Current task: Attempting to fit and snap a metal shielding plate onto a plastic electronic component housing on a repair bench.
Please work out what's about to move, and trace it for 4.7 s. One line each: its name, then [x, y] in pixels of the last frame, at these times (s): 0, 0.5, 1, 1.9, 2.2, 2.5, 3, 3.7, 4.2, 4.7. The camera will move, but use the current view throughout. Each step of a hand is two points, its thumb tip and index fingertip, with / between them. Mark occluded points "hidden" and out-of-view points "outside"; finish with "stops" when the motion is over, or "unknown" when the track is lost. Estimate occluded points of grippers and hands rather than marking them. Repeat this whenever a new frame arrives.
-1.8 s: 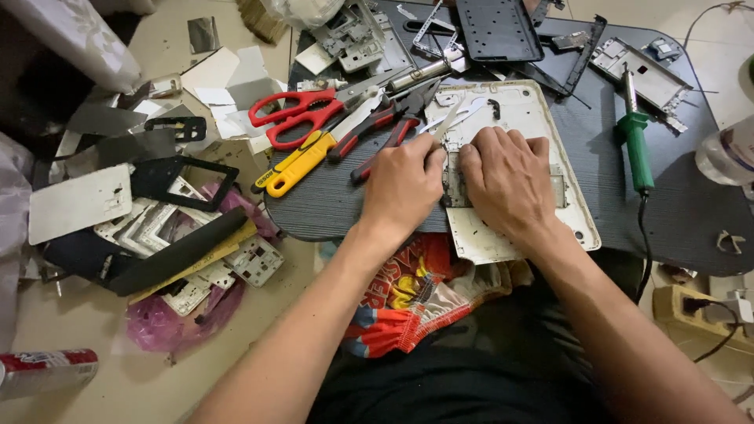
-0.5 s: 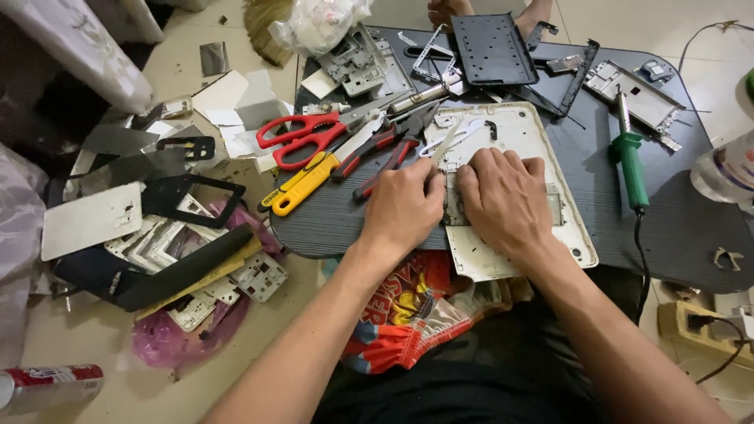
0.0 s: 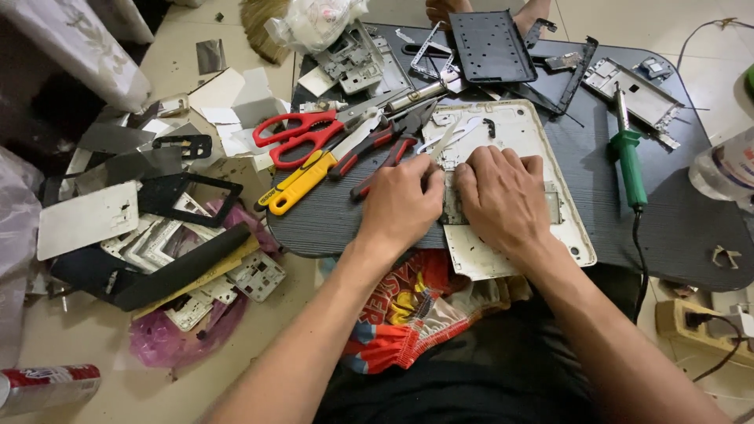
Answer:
gray metal phone frame: [501, 200] [503, 201] [507, 197] [512, 189] [512, 184] [513, 184] [523, 180] [503, 181] [500, 176] [494, 178]
thin pointed metal tool: [441, 146] [442, 151] [441, 154] [455, 145] [457, 142] [458, 141] [458, 143] [442, 139] [442, 134] [436, 142]
left hand: [438, 176]/[437, 183] [440, 184]/[437, 191] [436, 169]/[441, 174] [459, 165]/[461, 174] [458, 166]/[461, 175] [458, 165]/[462, 173] [455, 166]/[460, 172] [448, 164]/[449, 170] [436, 156]/[436, 161] [433, 173]/[436, 147]
right hand: [461, 162]/[470, 179] [459, 164]/[475, 177] [453, 178]/[478, 165] [468, 167]/[485, 144] [463, 176]/[477, 144] [463, 177]/[480, 135] [459, 183]/[495, 131] [445, 183]/[473, 140] [442, 179]/[475, 138] [441, 171]/[470, 136]

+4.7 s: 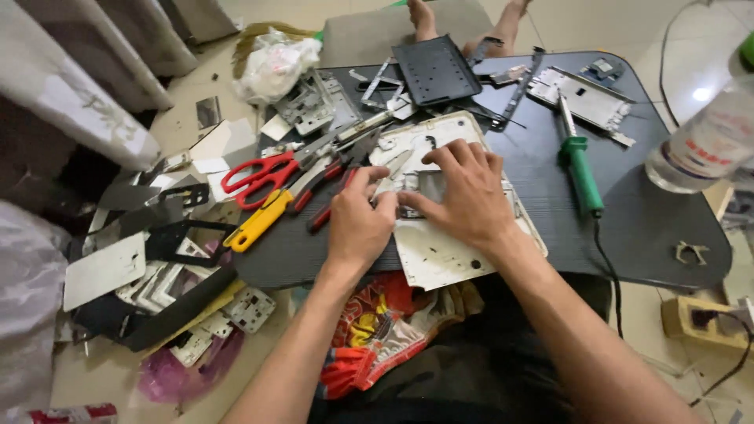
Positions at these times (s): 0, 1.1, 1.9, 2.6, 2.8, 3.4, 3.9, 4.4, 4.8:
gray metal phone frame: [452, 198] [462, 194] [461, 191] [482, 174] [507, 180] [473, 188] [470, 191] [471, 193] [476, 188]
thin pointed metal tool: [390, 172] [393, 171] [391, 162] [416, 134] [440, 148] [409, 157] stops
left hand: [389, 200]/[393, 176] [388, 197]/[396, 184] [393, 196]/[400, 191] [398, 152]/[407, 157] [435, 174]/[441, 174] [391, 181]/[395, 167] [391, 179]/[394, 170] [396, 174]/[406, 184] [406, 180]/[412, 176]
right hand: [400, 197]/[427, 161] [411, 191]/[426, 158] [407, 209]/[438, 158] [424, 195]/[463, 142] [457, 194]/[487, 154] [420, 196]/[453, 157] [418, 201]/[453, 162] [412, 210]/[455, 166] [409, 207]/[457, 161]

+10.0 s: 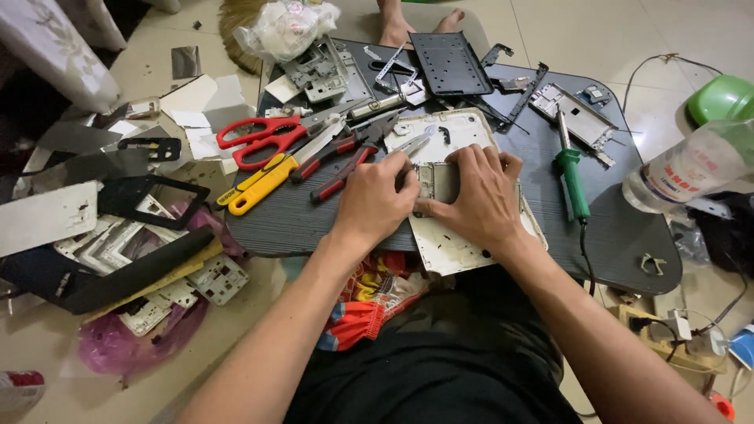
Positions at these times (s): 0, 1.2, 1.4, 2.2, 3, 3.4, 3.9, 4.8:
left hand: [414, 175]/[412, 179] [412, 170]/[409, 176] [416, 170]/[413, 174] [414, 172]/[412, 175] [411, 168]/[409, 172] [411, 170]/[409, 172] [411, 164]/[415, 172] [417, 166]/[426, 170]

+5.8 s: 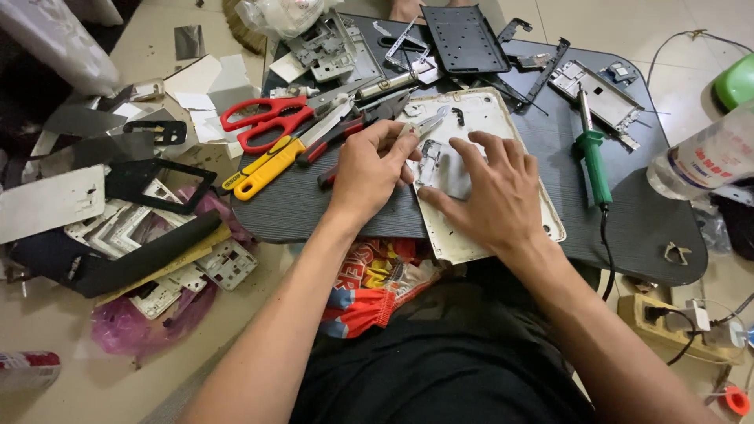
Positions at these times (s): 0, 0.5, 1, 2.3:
gray metal phone frame: [469, 174] [465, 152] [470, 185] [461, 194]
right hand: [421, 188]/[454, 141] [414, 161]/[475, 103] [433, 107]/[436, 118] [423, 168]/[422, 153]

